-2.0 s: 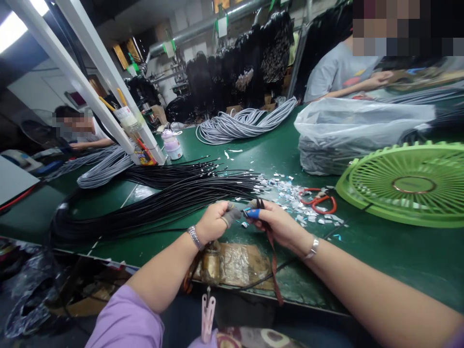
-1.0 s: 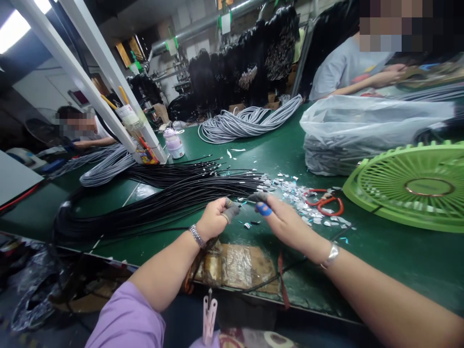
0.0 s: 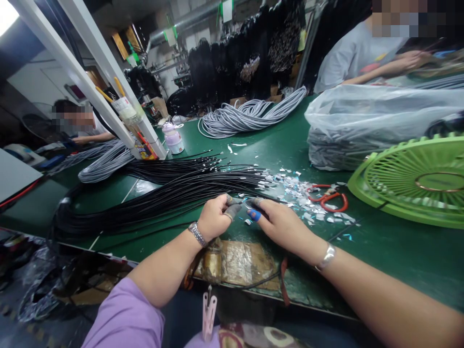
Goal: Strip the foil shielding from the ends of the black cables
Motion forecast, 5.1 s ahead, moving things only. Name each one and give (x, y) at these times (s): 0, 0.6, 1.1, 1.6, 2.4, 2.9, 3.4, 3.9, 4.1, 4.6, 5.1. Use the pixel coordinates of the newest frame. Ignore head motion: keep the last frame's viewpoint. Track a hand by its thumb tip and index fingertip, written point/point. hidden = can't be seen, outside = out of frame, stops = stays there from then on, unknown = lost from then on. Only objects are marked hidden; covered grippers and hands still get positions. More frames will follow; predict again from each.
right hand: (250, 210)/(246, 210) (246, 209)/(241, 212) (250, 211)/(244, 208) (250, 212)/(244, 212) (250, 211)/(250, 221) (249, 210)/(242, 213) (247, 211)/(239, 212) (251, 211)/(244, 209) (250, 210)/(243, 214) (250, 210)/(244, 214) (248, 210)/(239, 214)

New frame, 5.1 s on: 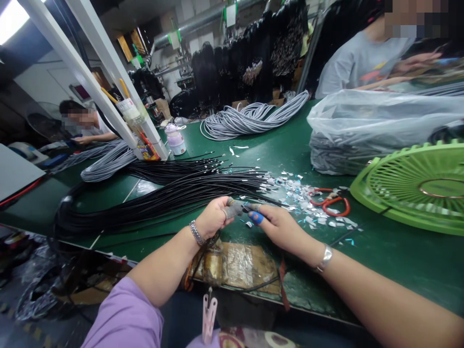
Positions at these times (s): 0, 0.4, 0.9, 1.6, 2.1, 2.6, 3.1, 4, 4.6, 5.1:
small snips with red strap: hidden hidden hidden hidden (262, 213) (261, 213) (263, 214) (264, 214) (268, 212) (271, 211)
left hand: (249, 206)/(235, 211) (251, 208)/(236, 209) (239, 209)/(237, 212) (246, 207)/(238, 215) (249, 212)/(240, 218) (256, 223)/(242, 223) (256, 220)/(243, 217) (252, 213)/(243, 215) (251, 214)/(244, 218) (252, 222)/(243, 219)
right hand: (249, 212)/(240, 216) (248, 211)/(243, 221) (249, 209)/(253, 224) (250, 211)/(247, 212) (245, 213)/(251, 217) (242, 217)/(248, 215) (243, 211)/(248, 212) (243, 217)/(240, 201) (250, 213)/(246, 201) (248, 211)/(245, 206)

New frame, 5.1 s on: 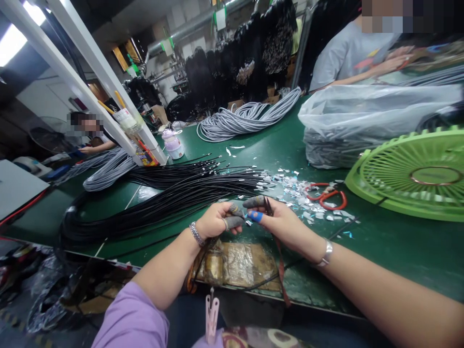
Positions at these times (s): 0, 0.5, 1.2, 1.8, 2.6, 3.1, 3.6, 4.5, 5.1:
black cable with foil end: (242, 216) (241, 214) (236, 210) stops
left hand: (249, 222)/(242, 219) (248, 219)/(240, 215) (244, 214)/(234, 210) (246, 217)/(238, 212) (244, 215)/(238, 212) (248, 212)/(234, 209) (244, 207)/(234, 212) (233, 209)/(234, 207) (233, 210)/(234, 209)
right hand: (246, 211)/(243, 206) (248, 211)/(244, 203) (244, 215)/(233, 214) (243, 218)/(231, 216) (243, 218)/(232, 218) (246, 214)/(237, 217) (246, 214)/(241, 219) (246, 215)/(234, 215) (245, 217)/(237, 218)

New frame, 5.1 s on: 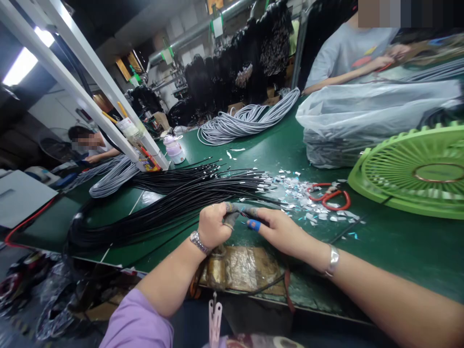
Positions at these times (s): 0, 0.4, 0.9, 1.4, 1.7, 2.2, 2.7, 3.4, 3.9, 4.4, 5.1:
left hand: (234, 213)/(236, 212) (235, 214)/(236, 212) (233, 215)/(235, 213) (240, 212)/(237, 213) (245, 208)/(235, 213) (244, 211)/(236, 216) (244, 213)/(235, 217) (249, 221)/(241, 223) (248, 222)/(241, 223) (244, 216)/(236, 218) (247, 215)/(237, 219)
right hand: (246, 220)/(239, 221) (246, 221)/(237, 222) (247, 220)/(236, 221) (248, 218)/(236, 218) (248, 218)/(237, 219) (253, 213)/(247, 213) (255, 218)/(256, 224) (250, 210)/(253, 218) (244, 213)/(252, 220) (252, 217)/(254, 220) (254, 226)/(254, 229)

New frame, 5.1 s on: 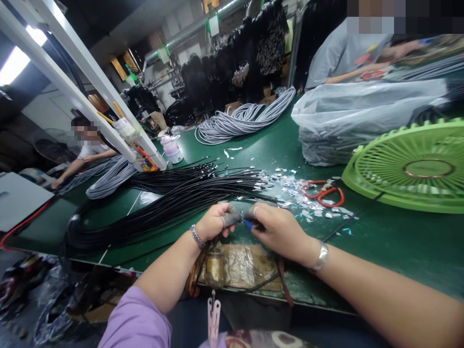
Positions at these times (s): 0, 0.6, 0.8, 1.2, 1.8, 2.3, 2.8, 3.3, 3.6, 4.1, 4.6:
left hand: (245, 214)/(235, 218) (240, 213)/(233, 214) (241, 218)/(234, 215) (241, 218)/(235, 216) (240, 220)/(234, 218) (241, 216)/(233, 215) (250, 227)/(241, 224) (249, 227)/(241, 224) (249, 225)/(240, 223) (246, 222)/(240, 220) (245, 221)/(239, 219)
right hand: (251, 224)/(252, 227) (238, 216)/(244, 222) (240, 216)/(246, 223) (238, 220)/(245, 223) (240, 214)/(246, 218) (240, 217)/(243, 220) (244, 217)/(253, 222) (244, 211)/(248, 216) (240, 215)/(247, 220) (235, 219)/(247, 222) (241, 213)/(247, 221)

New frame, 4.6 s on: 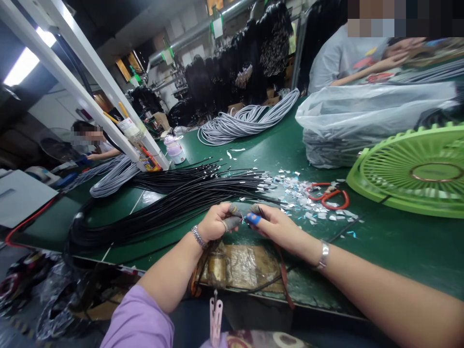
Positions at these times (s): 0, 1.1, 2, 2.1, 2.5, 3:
right hand: (244, 213)/(250, 222) (240, 226)/(246, 225) (242, 215)/(245, 222) (241, 220)/(242, 221) (242, 219)/(240, 221) (245, 213)/(246, 222)

